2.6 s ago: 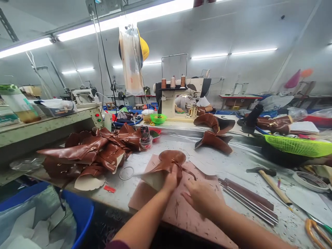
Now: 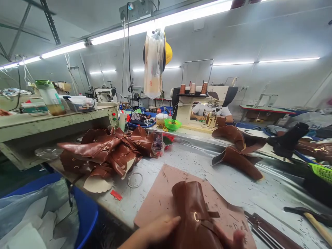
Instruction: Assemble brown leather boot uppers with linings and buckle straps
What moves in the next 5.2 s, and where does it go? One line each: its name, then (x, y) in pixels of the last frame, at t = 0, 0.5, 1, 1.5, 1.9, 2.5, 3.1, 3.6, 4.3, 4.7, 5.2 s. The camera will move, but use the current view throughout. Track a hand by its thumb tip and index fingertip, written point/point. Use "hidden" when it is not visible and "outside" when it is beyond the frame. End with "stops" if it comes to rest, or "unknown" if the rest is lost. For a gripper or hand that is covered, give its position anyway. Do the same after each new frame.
brown leather boot upper with buckle straps: (193, 220) (198, 230) (195, 235) (189, 233) (189, 236) (186, 238) (180, 242) (183, 236) (191, 238) (195, 238) (194, 240)
left hand: (182, 216)/(182, 235) (179, 206)/(177, 192) (159, 196)/(156, 190) (176, 212)/(179, 190) (180, 203)/(184, 194) (191, 215)/(186, 203) (186, 224)/(198, 220) (190, 210)/(190, 202) (198, 213)/(194, 204) (193, 214)/(190, 200) (199, 217)/(196, 205)

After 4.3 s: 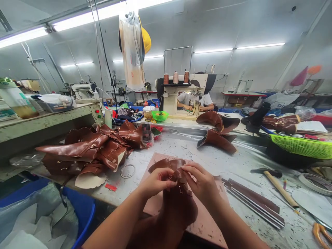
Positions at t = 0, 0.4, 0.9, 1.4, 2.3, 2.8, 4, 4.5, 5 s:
brown leather boot upper with buckle straps: (174, 204) (178, 204) (177, 205) (179, 207) (181, 214) (184, 214) (186, 211) (185, 211) (185, 208)
left hand: (179, 185)/(177, 179) (176, 186)/(174, 177) (181, 188)/(179, 180) (179, 186)/(179, 179) (180, 199)/(185, 195) (187, 200)/(193, 199) (188, 189)/(188, 186) (190, 189)/(185, 184) (191, 181)/(186, 180)
right hand: (187, 172)/(182, 171) (185, 173)/(181, 174) (189, 184)/(192, 188) (184, 186)/(186, 193) (195, 190)/(185, 188) (191, 184)/(189, 184) (191, 187)/(190, 188) (198, 180)/(197, 189) (193, 188)/(194, 182)

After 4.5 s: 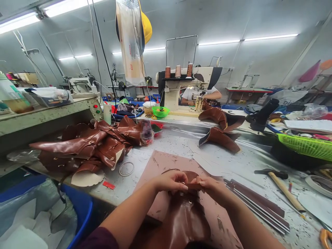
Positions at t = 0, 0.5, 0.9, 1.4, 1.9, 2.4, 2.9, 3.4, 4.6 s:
left hand: (190, 192)/(186, 186) (192, 185)/(186, 182) (191, 186)/(185, 182) (186, 198)/(185, 192) (189, 198)/(187, 193) (187, 200)/(185, 191) (186, 193)/(182, 187) (188, 195)/(186, 190) (191, 192)/(189, 190)
right hand: (199, 183)/(198, 191) (193, 190)/(194, 184) (191, 182)/(187, 185) (198, 188)/(197, 190) (193, 178)/(198, 183) (190, 188)/(188, 184) (188, 199)/(185, 187) (190, 199)/(189, 194) (186, 200)/(182, 206)

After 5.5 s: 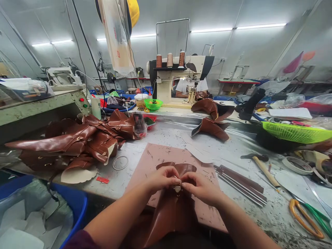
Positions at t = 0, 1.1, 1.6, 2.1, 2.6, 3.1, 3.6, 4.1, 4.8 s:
left hand: (182, 182)/(177, 180) (175, 183)/(177, 178) (177, 182)/(177, 184) (180, 195)/(178, 195) (181, 196)/(178, 196) (175, 198)/(175, 195) (178, 201)/(177, 198) (173, 192)/(173, 193) (176, 204)/(176, 204)
right hand: (184, 186)/(181, 185) (180, 181)/(180, 182) (184, 184)/(179, 180) (188, 188)/(183, 184) (181, 176)/(187, 186) (184, 187)/(187, 187) (181, 185)/(182, 186) stops

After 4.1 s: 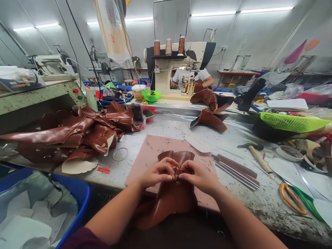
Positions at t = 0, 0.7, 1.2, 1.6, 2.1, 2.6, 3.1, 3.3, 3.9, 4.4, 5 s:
left hand: (172, 178)/(172, 179) (175, 189)/(175, 188) (171, 186)/(171, 186) (176, 184)/(177, 185) (173, 185)/(176, 186) (171, 193)/(173, 192) (177, 173)/(172, 171) (177, 171)/(170, 169) (172, 180)/(172, 169) (178, 176)/(177, 168) (179, 173)/(173, 166)
right hand: (180, 175)/(182, 173) (179, 173)/(179, 173) (177, 175)/(177, 170) (173, 174)/(175, 174) (173, 176)/(177, 179) (176, 170)/(173, 174) (183, 174)/(180, 173) (182, 174)/(180, 175) (178, 173)/(177, 171) (185, 172)/(181, 168) (183, 176)/(178, 171)

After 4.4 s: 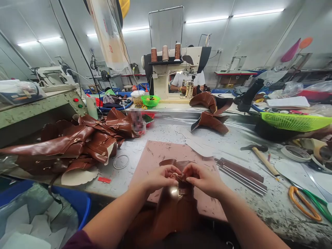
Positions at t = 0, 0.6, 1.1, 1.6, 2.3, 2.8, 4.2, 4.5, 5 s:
brown leather boot upper with buckle straps: (176, 204) (176, 205) (177, 205) (176, 206) (176, 206) (176, 205) (174, 204) (174, 203) (173, 193)
left hand: (181, 185)/(180, 176) (182, 182)/(176, 174) (176, 191)/(179, 179) (177, 193)/(179, 186) (180, 192)/(177, 182) (179, 192)/(178, 178) (176, 196)/(175, 189) (175, 197)/(176, 190) (176, 170)/(172, 173)
right hand: (189, 181)/(185, 176) (187, 184)/(181, 179) (189, 185)/(184, 184) (188, 185)/(186, 184) (183, 186)/(187, 187) (184, 184)/(181, 184) (183, 180)/(183, 185) (187, 187)/(183, 185) (192, 173)/(188, 168)

